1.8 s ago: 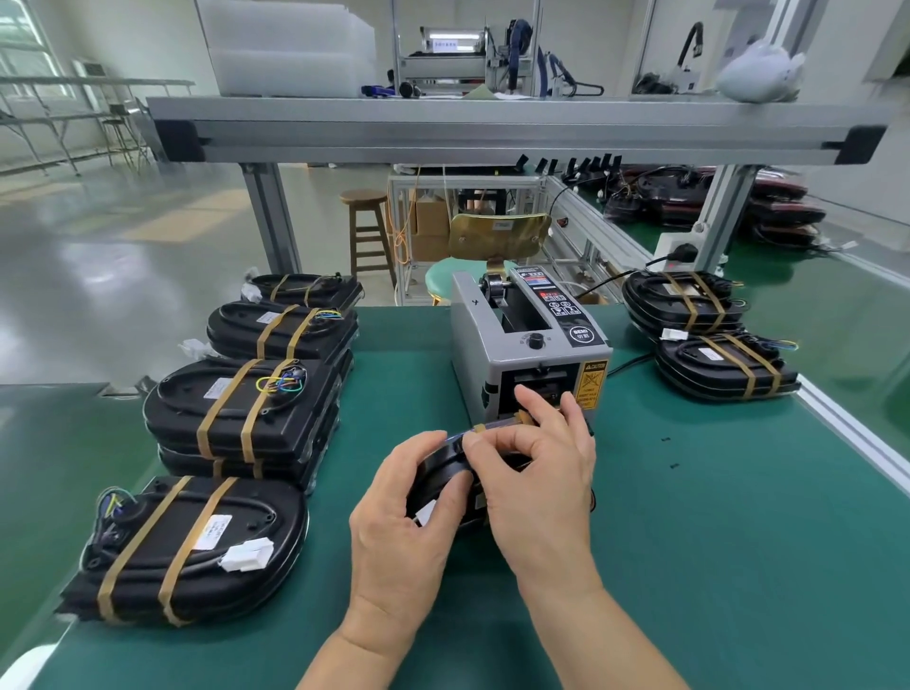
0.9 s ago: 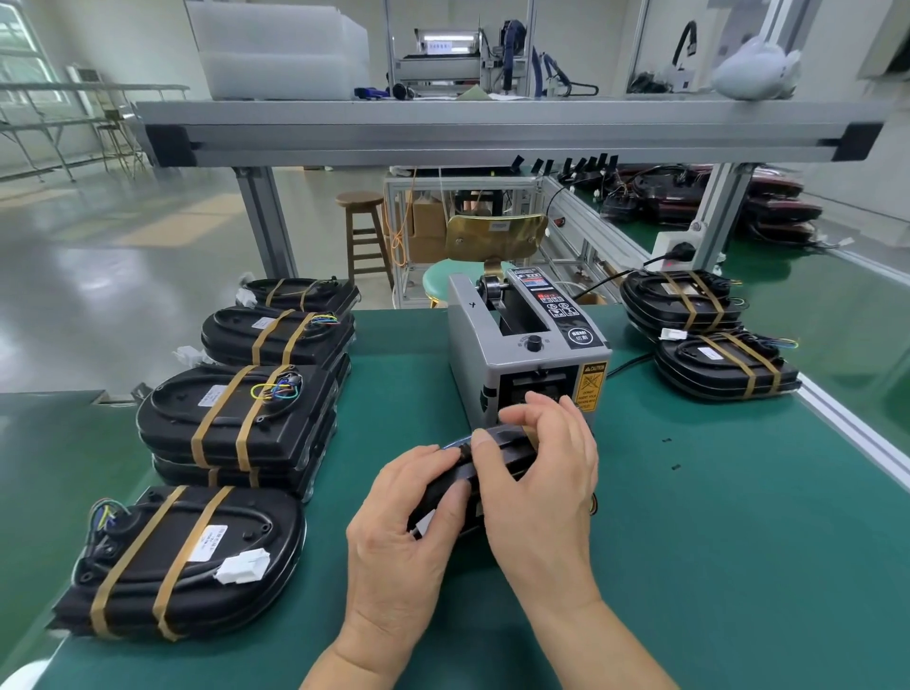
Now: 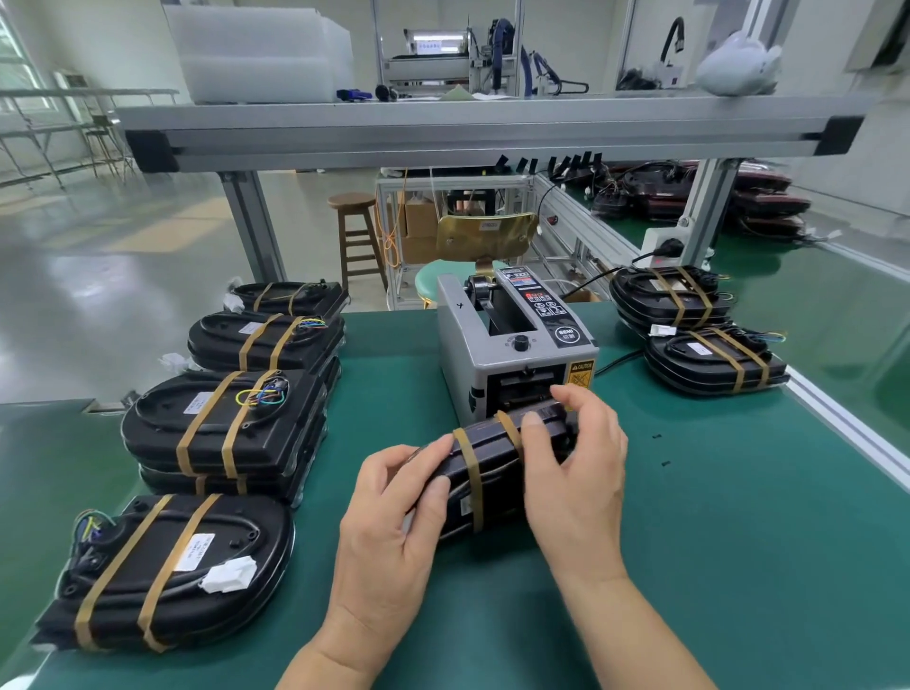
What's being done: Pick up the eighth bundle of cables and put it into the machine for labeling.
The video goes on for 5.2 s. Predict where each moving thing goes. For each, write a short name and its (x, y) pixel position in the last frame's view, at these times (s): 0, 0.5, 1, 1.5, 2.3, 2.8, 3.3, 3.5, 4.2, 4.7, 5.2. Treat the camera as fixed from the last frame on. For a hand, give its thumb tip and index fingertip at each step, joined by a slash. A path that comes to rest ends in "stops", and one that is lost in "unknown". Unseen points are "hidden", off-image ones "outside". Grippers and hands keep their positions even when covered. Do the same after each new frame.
black lamp unit with cable and tan bands: (483, 474) (471, 466) (466, 472) (468, 472) (463, 471) (460, 471) (466, 471) (465, 471) (468, 464) (451, 464) (413, 435)
left hand: (440, 484)/(449, 438) (498, 473)/(478, 401) (517, 459)/(495, 381) (517, 460)/(496, 383) (512, 454)/(497, 415) (515, 455)/(509, 411) (512, 461)/(521, 417) (513, 453)/(522, 414) (518, 459)/(505, 431) (462, 476)/(466, 394) (391, 449)/(351, 395)
right hand: (532, 416)/(550, 388) (541, 409)/(532, 400) (540, 397)/(539, 401) (528, 389)/(534, 395) (532, 403)/(534, 410) (519, 408)/(524, 414) (524, 399)/(527, 416) (527, 385)/(548, 403) (535, 398)/(530, 413) (485, 505)/(513, 435) (462, 497)/(499, 429)

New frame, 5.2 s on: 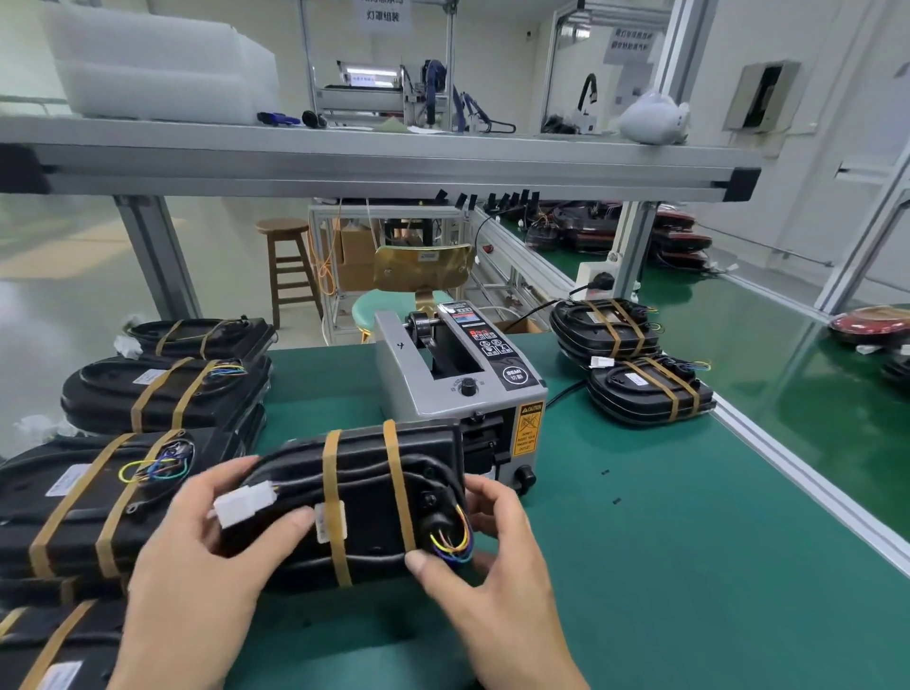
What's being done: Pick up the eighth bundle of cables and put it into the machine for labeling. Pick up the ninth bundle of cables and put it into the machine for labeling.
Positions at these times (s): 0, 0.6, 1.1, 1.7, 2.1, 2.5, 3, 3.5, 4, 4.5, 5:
black lamp unit with cable and tan bands: (348, 505) (253, 370) (208, 363) (180, 372) (176, 347) (185, 373) (183, 367) (174, 322) (195, 322) (193, 334) (185, 336)
left hand: (321, 524)/(270, 463) (178, 311)/(127, 285) (116, 314)/(102, 290) (84, 339)/(80, 333) (71, 321)/(72, 306) (80, 331)/(86, 319) (72, 309)/(84, 343) (81, 288)/(95, 287) (123, 272)/(115, 278) (115, 315)/(108, 303) (115, 289)/(100, 310)
right hand: (408, 576)/(448, 489) (277, 436)/(322, 371) (198, 377)/(263, 349) (180, 367)/(219, 364) (172, 347)/(223, 327) (174, 369)/(228, 354) (181, 377)/(244, 344) (188, 329)/(241, 297) (207, 316)/(235, 307) (212, 341)/(239, 308) (211, 310)/(230, 311)

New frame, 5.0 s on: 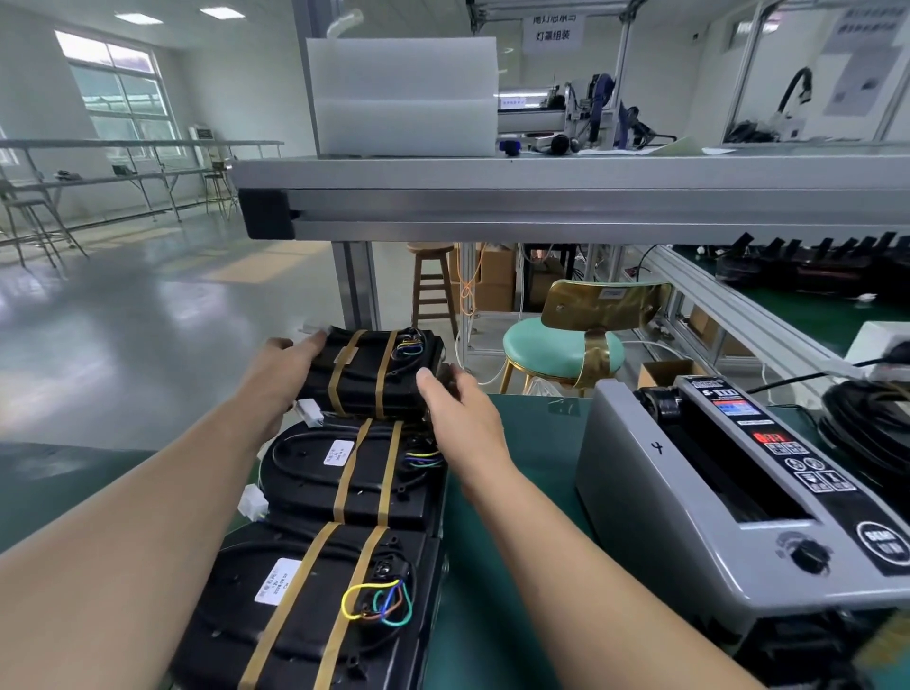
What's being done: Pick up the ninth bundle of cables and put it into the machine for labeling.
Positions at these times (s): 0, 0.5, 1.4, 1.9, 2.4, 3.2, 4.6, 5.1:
black lamp unit with cable and tan bands: (874, 421) (874, 421) (874, 421) (874, 421) (907, 421) outside outside outside
left hand: (323, 327)/(305, 344) (458, 317)/(461, 304) outside unknown
right hand: (419, 367)/(430, 362) (486, 370)/(483, 332) outside (903, 556)/(863, 532) (884, 555)/(856, 536) outside outside outside

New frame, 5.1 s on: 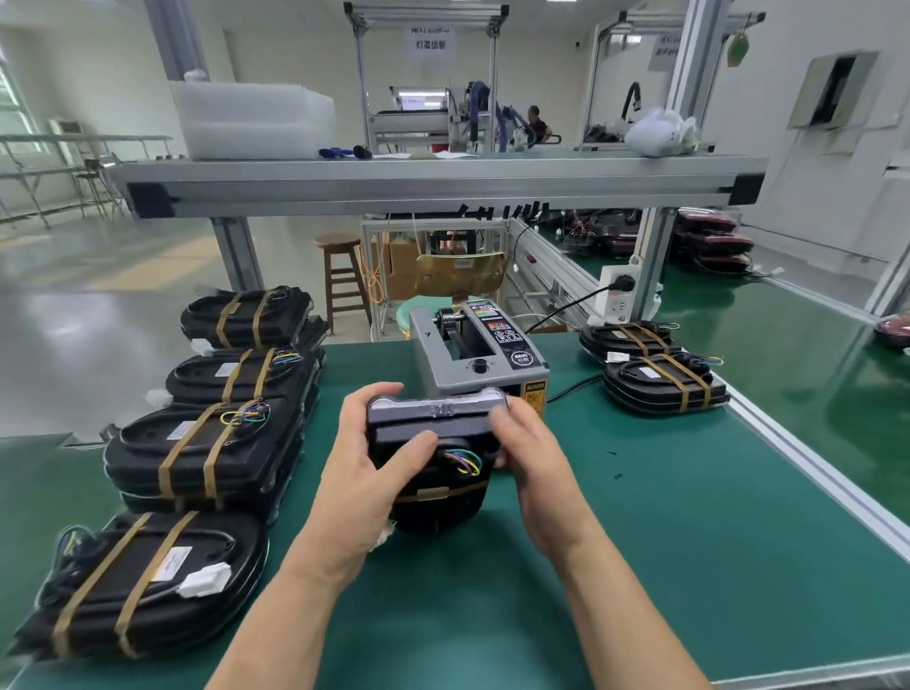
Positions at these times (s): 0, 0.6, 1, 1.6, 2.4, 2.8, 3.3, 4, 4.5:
black lamp unit with cable and tan bands: (434, 458) (396, 460) (393, 459) (403, 454) (411, 452) (412, 451) (404, 449) (442, 476) (442, 484)
left hand: (435, 442)/(409, 388) (378, 453)/(359, 414) (368, 456)/(354, 416) (374, 407)/(373, 407) (406, 409)/(372, 407) (389, 412)/(376, 409) (360, 408)/(352, 406) (417, 479)/(389, 420) (388, 499)/(378, 443)
right hand: (492, 410)/(469, 402) (499, 410)/(498, 414) (490, 411)/(494, 417) (416, 395)/(411, 404) (425, 406)/(440, 415) (417, 393)/(472, 372) (423, 472)/(439, 406) (452, 496)/(451, 425) (507, 419)/(506, 427)

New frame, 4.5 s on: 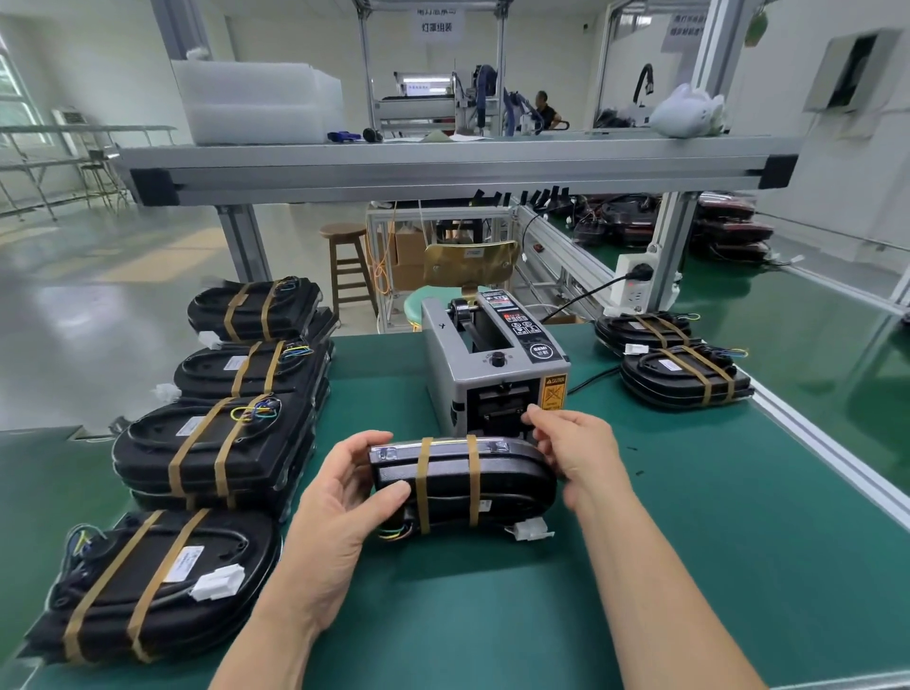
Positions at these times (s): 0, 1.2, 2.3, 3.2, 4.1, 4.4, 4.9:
black lamp unit with cable and tan bands: (462, 484) (450, 489) (438, 486) (444, 484) stops
left hand: (406, 500)/(395, 440) (404, 507)/(385, 450) (411, 489)/(392, 440) (383, 458)/(392, 450) (388, 449)/(391, 448) stops
right hand: (526, 414)/(525, 422) (517, 408)/(521, 411) (427, 437)/(420, 452) (393, 458)/(388, 474) (528, 414)/(525, 410) (510, 402)/(518, 400) (499, 402)/(505, 401)

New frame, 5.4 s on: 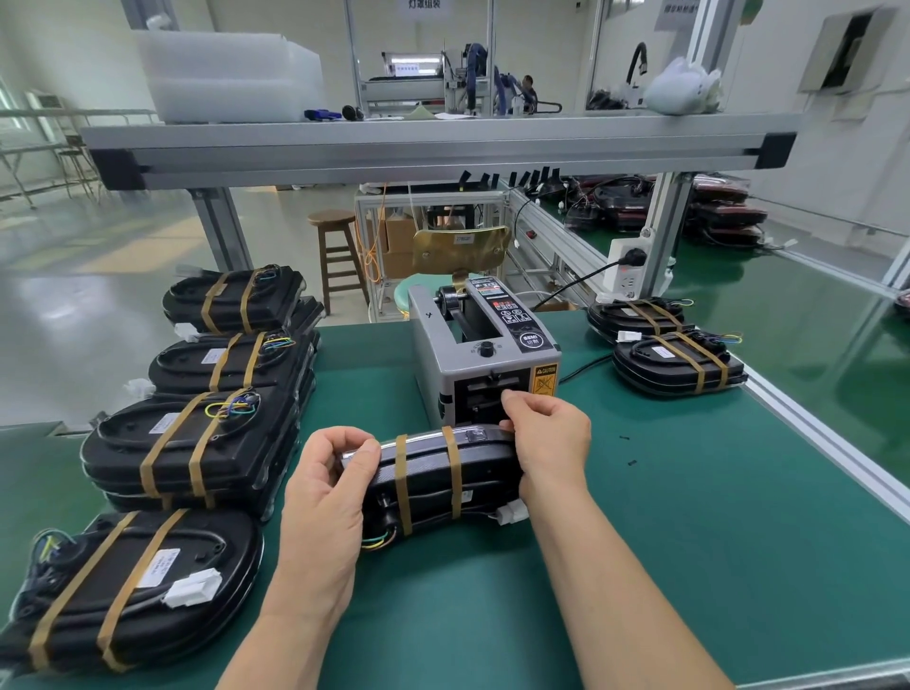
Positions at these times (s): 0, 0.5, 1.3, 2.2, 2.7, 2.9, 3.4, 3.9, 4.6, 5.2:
black lamp unit with cable and tan bands: (434, 477) (431, 476) (428, 478) (434, 478) (458, 473) stops
left hand: (373, 443)/(377, 446) (370, 440)/(372, 443) (359, 436)/(393, 439) (366, 431)/(393, 433) (456, 466)/(472, 432) (456, 462)/(471, 429) (454, 465)/(463, 429) (457, 464)/(463, 430) (453, 471)/(459, 418) (459, 463)/(466, 433)
right hand: (505, 392)/(503, 399) (498, 390)/(499, 395) (465, 410)/(458, 420) (479, 427)/(481, 440) (474, 428)/(481, 441) (478, 425)/(478, 439) (490, 420)/(491, 414) (479, 429)/(478, 442) (478, 424)/(478, 435) (498, 422)/(504, 410)

